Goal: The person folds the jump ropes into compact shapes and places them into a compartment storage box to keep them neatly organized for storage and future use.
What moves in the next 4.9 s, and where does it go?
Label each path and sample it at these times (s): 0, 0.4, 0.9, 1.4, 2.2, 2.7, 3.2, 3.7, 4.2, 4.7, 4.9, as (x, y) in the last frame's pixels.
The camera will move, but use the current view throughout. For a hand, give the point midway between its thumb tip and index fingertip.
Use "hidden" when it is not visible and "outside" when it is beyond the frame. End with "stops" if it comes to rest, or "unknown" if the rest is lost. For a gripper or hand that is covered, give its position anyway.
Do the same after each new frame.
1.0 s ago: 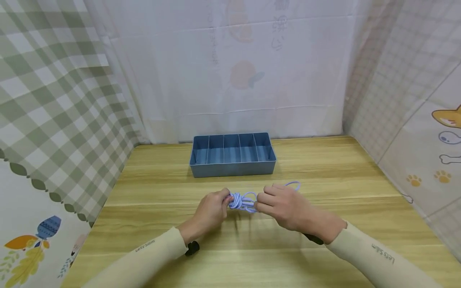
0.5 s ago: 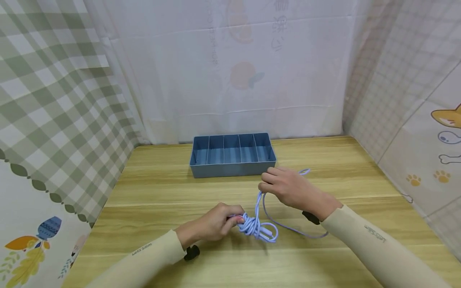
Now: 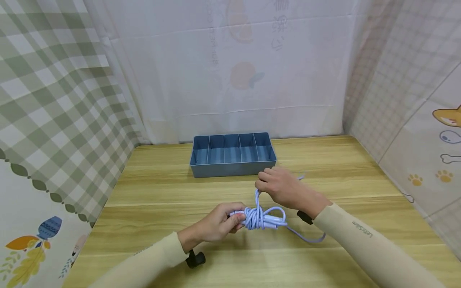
light blue jump rope: (257, 218) (243, 187) (235, 184) (233, 184) (237, 196) (256, 228) (252, 208) (236, 182) (233, 183) (232, 185) (229, 186)
left hand: (250, 221) (242, 195) (231, 188) (227, 187) (232, 197) (251, 223) (249, 209) (232, 185) (228, 186) (226, 187) (224, 187)
right hand: (266, 188) (261, 201) (255, 218) (257, 227) (264, 219) (265, 197) (262, 198) (256, 210) (255, 222) (257, 236) (259, 234)

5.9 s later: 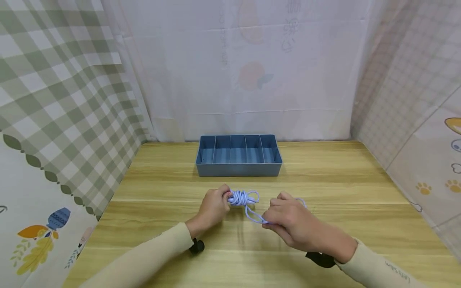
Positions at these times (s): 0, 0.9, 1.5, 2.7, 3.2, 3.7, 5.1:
light blue jump rope: (241, 198) (255, 231) (242, 197) (219, 175) (236, 195) (260, 235) (237, 175)
left hand: (235, 196) (252, 224) (237, 195) (214, 177) (230, 192) (255, 225) (232, 181)
right hand: (270, 229) (268, 204) (271, 198) (271, 235) (254, 231) (259, 188) (255, 210)

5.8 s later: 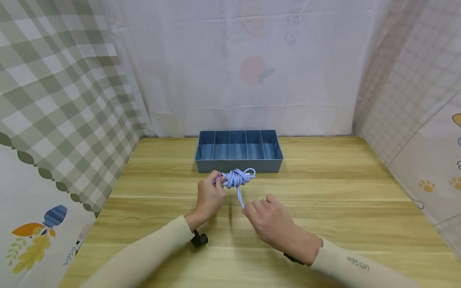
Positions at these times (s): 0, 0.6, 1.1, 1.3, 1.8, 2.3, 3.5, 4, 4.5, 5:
light blue jump rope: (236, 178) (242, 186) (243, 182) (243, 182) (241, 183) (241, 186) (240, 190) (241, 195) (239, 191) (237, 189)
left hand: (228, 180) (236, 190) (236, 190) (235, 188) (233, 190) (233, 191) (232, 195) (233, 199) (233, 196) (231, 195)
right hand: (252, 213) (255, 196) (260, 179) (261, 181) (258, 184) (259, 191) (261, 187) (260, 192) (257, 190) (256, 189)

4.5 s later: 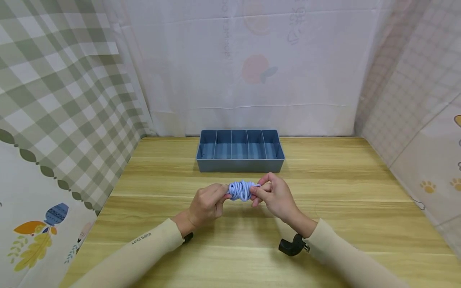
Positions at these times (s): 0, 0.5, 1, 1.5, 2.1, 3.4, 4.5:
right hand: (259, 190) (258, 189) (262, 190) (266, 185) (262, 188) (264, 186) (245, 196)

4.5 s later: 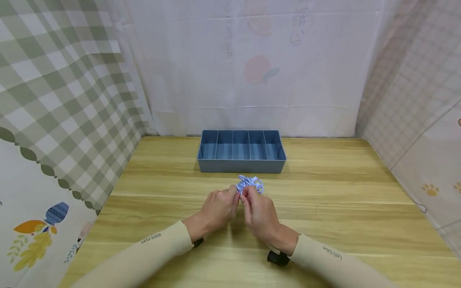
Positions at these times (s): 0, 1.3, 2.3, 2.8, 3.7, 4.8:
light blue jump rope: (249, 186) (246, 187) (242, 185) (239, 184) (235, 181) (234, 177)
left hand: (241, 197) (238, 196) (234, 195) (231, 193) (228, 192) (228, 188)
right hand: (247, 197) (270, 175) (279, 170) (284, 163) (291, 153) (292, 148)

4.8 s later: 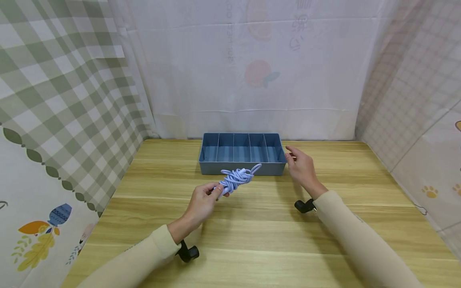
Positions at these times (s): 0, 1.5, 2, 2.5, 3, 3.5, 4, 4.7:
light blue jump rope: (236, 178) (228, 159) (225, 146) (225, 144) (224, 145) stops
left hand: (229, 189) (226, 173) (225, 159) (225, 153) (226, 153) (227, 152) (229, 152) (228, 157)

